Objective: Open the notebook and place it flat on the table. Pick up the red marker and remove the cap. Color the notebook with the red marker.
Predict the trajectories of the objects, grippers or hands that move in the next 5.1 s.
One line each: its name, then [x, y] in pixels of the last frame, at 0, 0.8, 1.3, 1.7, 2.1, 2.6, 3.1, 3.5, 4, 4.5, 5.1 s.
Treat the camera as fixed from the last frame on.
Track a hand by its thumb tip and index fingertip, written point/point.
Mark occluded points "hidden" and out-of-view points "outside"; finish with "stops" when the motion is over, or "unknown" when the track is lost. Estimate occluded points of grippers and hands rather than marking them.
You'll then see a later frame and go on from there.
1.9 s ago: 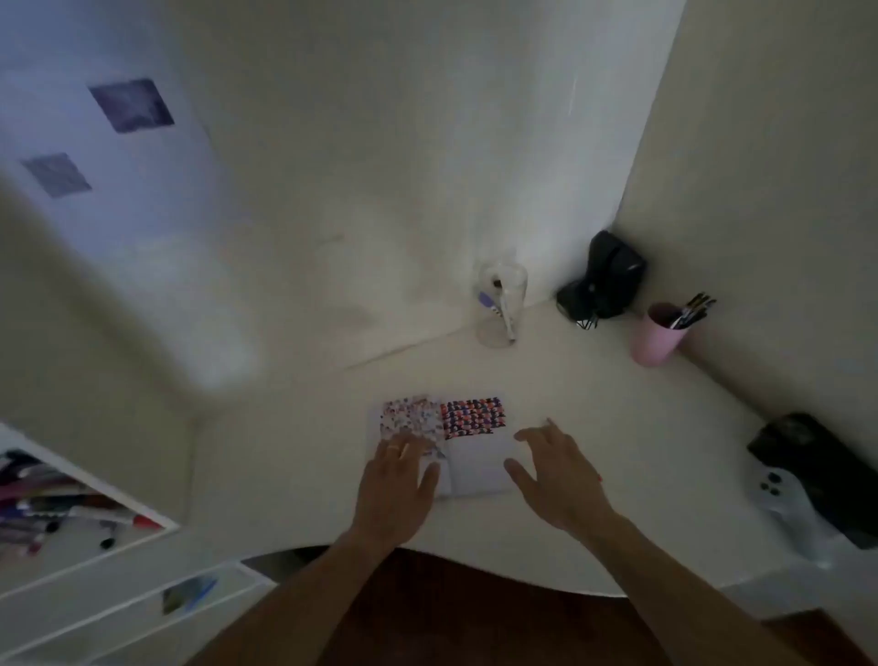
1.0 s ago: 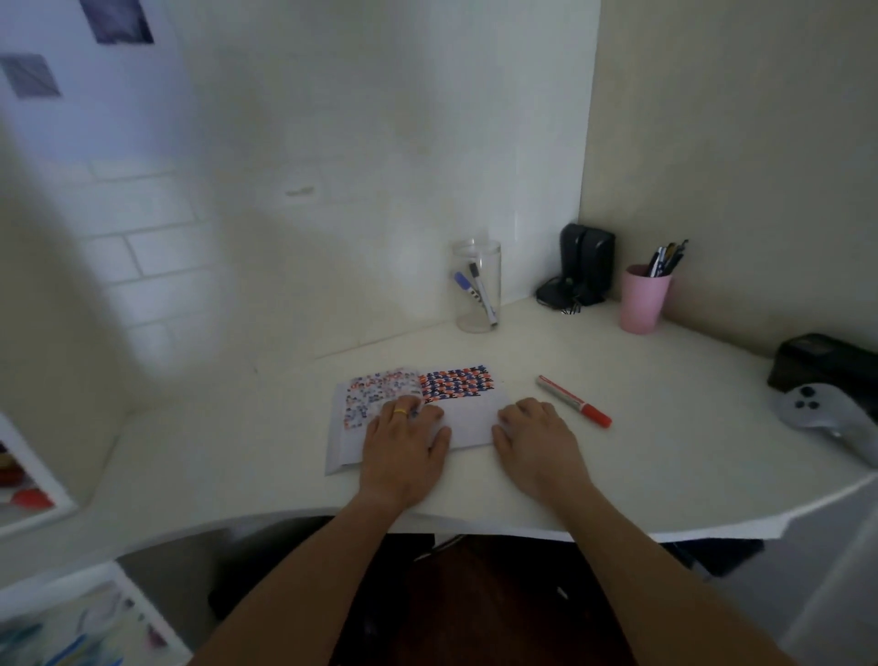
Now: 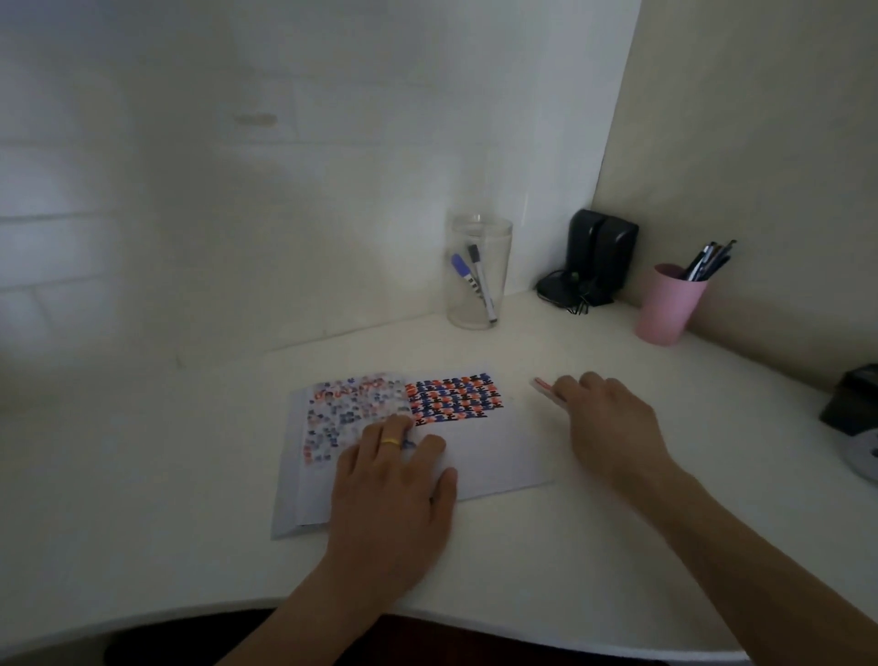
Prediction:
red marker: [551, 393] [509, 360] [509, 362] [506, 361] [555, 344] [540, 360] [545, 385] stops
red marker cap: [578, 431] [488, 395] [459, 376] [467, 377] [438, 370] [442, 390] stops
left hand: [447, 473]/[436, 452] [451, 372]/[446, 381] [464, 377]/[447, 378] [464, 372]/[446, 404] [444, 370]/[443, 365] [445, 391]/[461, 379] [447, 395]/[464, 382] [447, 395]/[462, 381] [445, 397]/[459, 386] stops
right hand: [585, 409]/[558, 381] [498, 360]/[490, 364] [488, 366]/[476, 368] [485, 364]/[478, 373] [536, 339]/[524, 346] [507, 366]/[506, 370] [506, 397]/[506, 398] stops

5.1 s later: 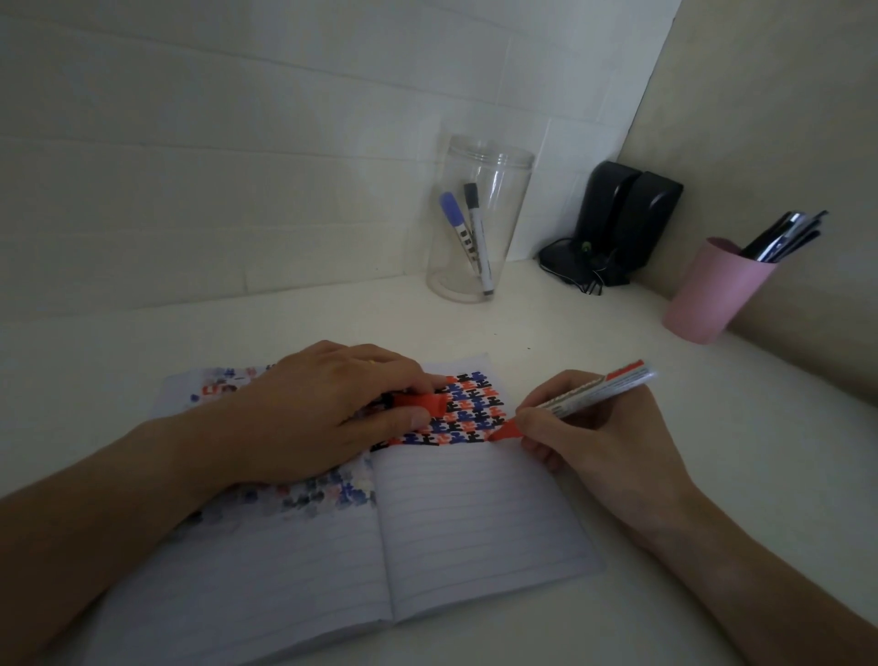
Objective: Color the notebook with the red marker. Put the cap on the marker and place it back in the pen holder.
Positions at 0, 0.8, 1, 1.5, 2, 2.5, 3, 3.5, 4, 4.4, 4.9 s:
red marker: [573, 401] [582, 314] [566, 345] [534, 350] [512, 361] [490, 371] [503, 387] [481, 379] [506, 352] [533, 136] [492, 164]
red marker cap: [421, 404] [421, 404] [422, 405] [393, 369] [400, 368] [414, 376] [420, 379] [434, 359] [476, 303] [565, 81] [513, 115]
left hand: [430, 410]/[447, 391] [430, 407]/[452, 381] [432, 407]/[458, 374] [418, 376]/[404, 354] [421, 374]/[409, 352] [426, 373]/[415, 368] [432, 358]/[399, 394] [407, 340]/[399, 321] [405, 360]/[395, 362] [379, 336]/[370, 336] [373, 342]/[369, 339]
right hand: [517, 420]/[522, 421] [535, 315]/[529, 311] [542, 330]/[528, 328] [550, 342]/[519, 335] [522, 357]/[507, 352] [513, 363]/[488, 356] [500, 388]/[496, 381] [489, 385]/[509, 396] [508, 358]/[512, 304] [534, 134]/[586, 45] [512, 141]/[521, 98]

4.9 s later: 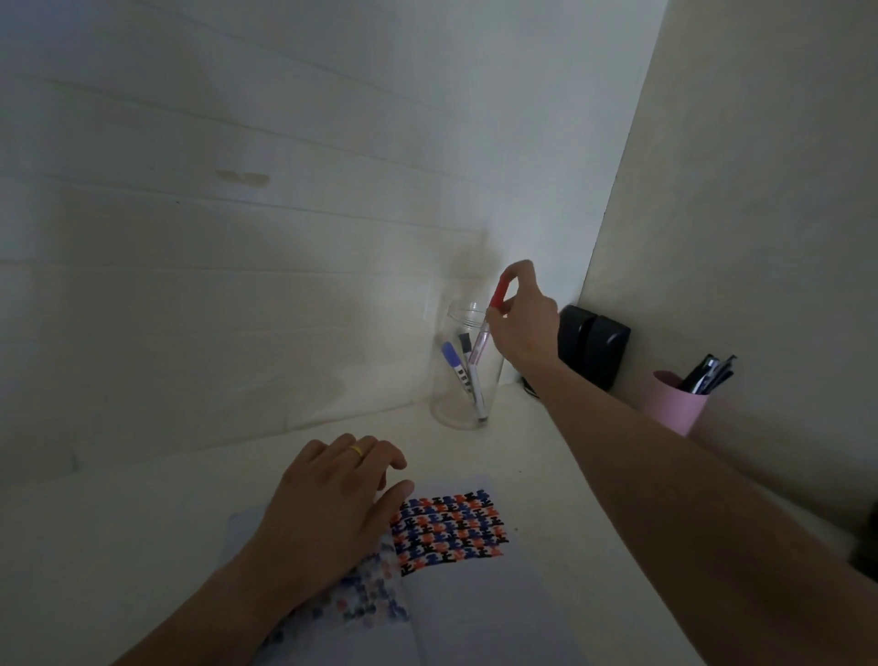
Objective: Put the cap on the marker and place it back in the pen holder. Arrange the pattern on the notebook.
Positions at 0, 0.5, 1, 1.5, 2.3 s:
red marker: [487, 323] [475, 372] stops
red marker cap: [501, 290] [475, 341] stops
left hand: [409, 479]/[403, 474] [414, 477]/[406, 472] [441, 524]/[443, 518] [435, 529]/[448, 524] [435, 530]/[447, 526]
right hand: [501, 311]/[506, 285] [506, 311]/[506, 306] [543, 474]/[535, 482] [523, 527]/[517, 526] [525, 503]/[520, 496]

